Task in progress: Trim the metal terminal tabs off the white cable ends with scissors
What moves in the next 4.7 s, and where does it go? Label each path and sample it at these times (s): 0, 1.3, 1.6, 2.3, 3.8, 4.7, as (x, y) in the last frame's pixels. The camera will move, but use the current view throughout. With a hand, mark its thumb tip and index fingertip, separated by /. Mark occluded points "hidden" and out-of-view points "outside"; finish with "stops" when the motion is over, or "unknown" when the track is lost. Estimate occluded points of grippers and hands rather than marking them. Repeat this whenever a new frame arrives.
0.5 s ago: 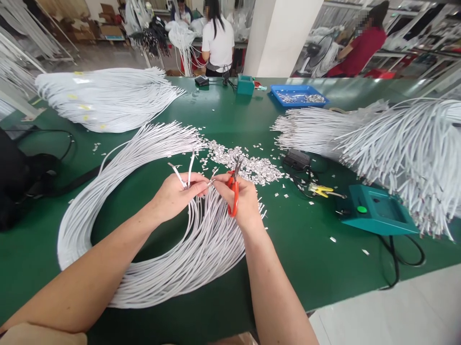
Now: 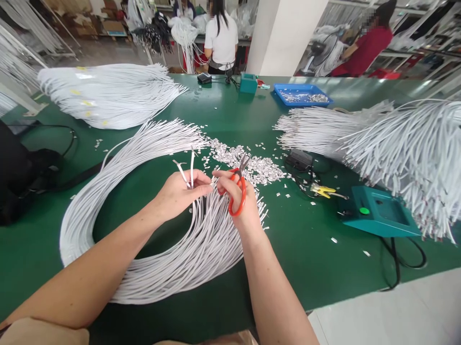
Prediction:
red-handled scissors: (238, 182) (240, 160) (224, 163) (213, 178) (228, 169) (230, 168)
few white cables: (194, 198) (198, 195) (188, 186) (186, 188) (187, 194) (187, 194)
left hand: (215, 187)/(210, 187) (211, 183)/(213, 176) (203, 169)/(203, 169) (199, 168)/(202, 162) (204, 175)/(207, 174) (202, 171)/(206, 179)
right hand: (218, 179)/(216, 186) (218, 156)/(219, 162) (200, 159)/(203, 165) (208, 174)/(217, 184) (203, 169)/(207, 167) (208, 164)/(205, 162)

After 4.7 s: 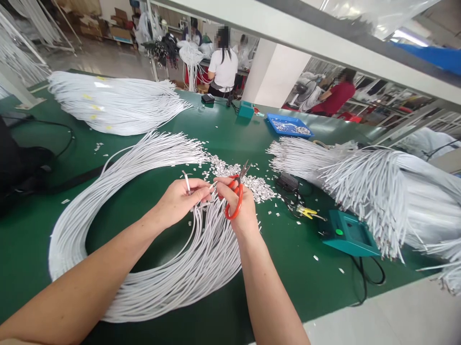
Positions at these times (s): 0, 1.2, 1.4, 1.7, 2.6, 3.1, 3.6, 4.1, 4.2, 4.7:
red-handled scissors: (236, 189) (231, 191) (221, 195) (222, 195) (236, 187) (256, 182) (221, 195) (234, 194) (228, 195) (221, 202)
left hand: (212, 189)/(213, 195) (208, 185)/(210, 176) (208, 184)/(210, 181) (208, 187)/(210, 186) (207, 187)/(209, 185) (207, 186)/(207, 181) (208, 185)/(205, 176) (213, 193)/(210, 180) (215, 195)/(212, 181) (214, 192)/(207, 180)
right hand: (218, 183)/(215, 181) (219, 183)/(218, 186) (222, 192)/(222, 198) (227, 191)/(227, 197) (218, 178)/(215, 184) (244, 171)/(243, 168) (224, 194)/(224, 203) (220, 189)/(217, 192) (216, 189)/(213, 193) (220, 200)/(225, 210)

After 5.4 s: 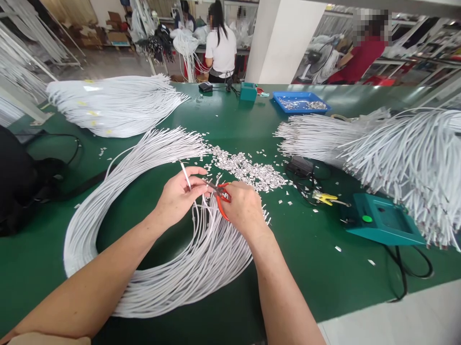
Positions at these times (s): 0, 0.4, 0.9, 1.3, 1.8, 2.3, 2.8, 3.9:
red-handled scissors: (220, 196) (235, 189) (235, 189) (242, 189) (246, 182) (233, 172) (226, 183) (226, 187)
left hand: (208, 185)/(205, 173) (211, 188)/(209, 177) (213, 193)/(214, 180) (213, 190)/(205, 176) (208, 183)/(214, 184) (207, 184)/(210, 180) (204, 181)/(204, 178) (201, 180)/(208, 184)
right hand: (222, 192)/(225, 202) (219, 185)/(215, 185) (216, 189)/(214, 190) (223, 182)/(224, 192) (230, 174)/(229, 171) (206, 173)/(211, 174) (212, 177)/(220, 184) (218, 183)/(223, 192)

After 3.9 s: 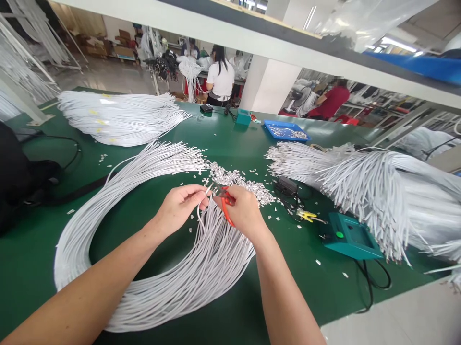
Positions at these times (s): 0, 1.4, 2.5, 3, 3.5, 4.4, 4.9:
red-handled scissors: (225, 200) (263, 196) (274, 228) stops
bunch of trimmed white cables: hidden (205, 229) (200, 247) (155, 233) (185, 250) (198, 267) (198, 267)
bunch of untrimmed white cables: hidden hidden (223, 258) (223, 258) (223, 258) (176, 240) (205, 264)
left hand: (206, 192)/(210, 197) (198, 186)/(191, 171) (208, 257)/(199, 229) (170, 211)/(160, 211) (180, 231)/(174, 213) (173, 251)/(166, 248) (212, 285)/(203, 248)
right hand: (218, 197)/(222, 205) (254, 185)/(253, 191) (270, 219)/(267, 223) stops

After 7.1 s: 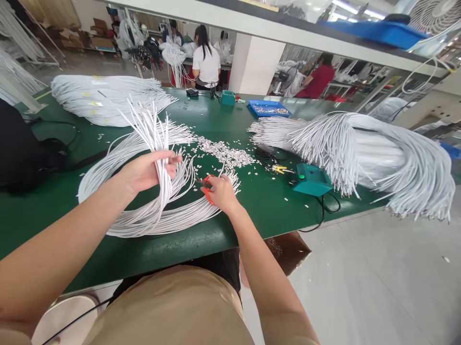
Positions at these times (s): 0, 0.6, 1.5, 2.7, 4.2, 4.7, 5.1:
red-handled scissors: (207, 187) (211, 219) (230, 155) (223, 162) stops
bunch of untrimmed white cables: (162, 164) (177, 174) (195, 165) (190, 168) stops
large curved white cable bundle: (193, 213) (188, 231) (205, 229) stops
left hand: (175, 155)/(174, 157) (187, 177)/(185, 176) (210, 161)/(211, 165) (207, 163)/(198, 166) (208, 164)/(199, 168) (207, 166)/(199, 167) (208, 165)/(205, 169)
right hand: (206, 187)/(208, 187) (208, 218)/(210, 219) (219, 148)/(219, 159) (214, 155)/(214, 166) (212, 158)/(209, 160) (210, 155)/(212, 165) (209, 159)/(210, 166)

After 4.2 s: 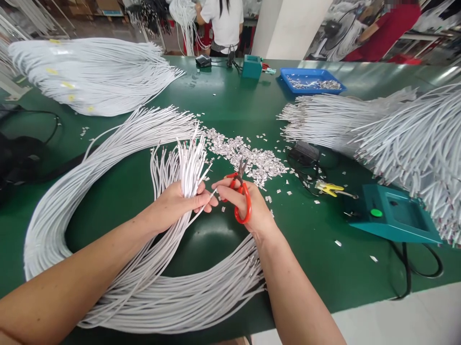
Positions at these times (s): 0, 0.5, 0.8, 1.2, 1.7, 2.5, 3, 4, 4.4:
red-handled scissors: (241, 192) (237, 193) (235, 191) (235, 193) (235, 192) (223, 201) (221, 201) (234, 193) (234, 193)
single white cable: (199, 212) (193, 217) (200, 216) (210, 244) stops
left hand: (212, 195)/(197, 198) (210, 195)/(199, 195) (212, 196)/(207, 198) (214, 202)/(210, 198) (214, 196)/(201, 196) (210, 193)/(204, 193) (211, 191)/(199, 189) (213, 198)/(202, 197) (213, 198)/(203, 198)
right hand: (219, 185)/(214, 187) (215, 184)/(218, 198) (213, 186)/(216, 195) (214, 185)/(213, 188) (212, 187)/(215, 199) (215, 198)/(231, 209) (215, 199)/(229, 211) (214, 190)/(209, 193) (214, 190)/(216, 193)

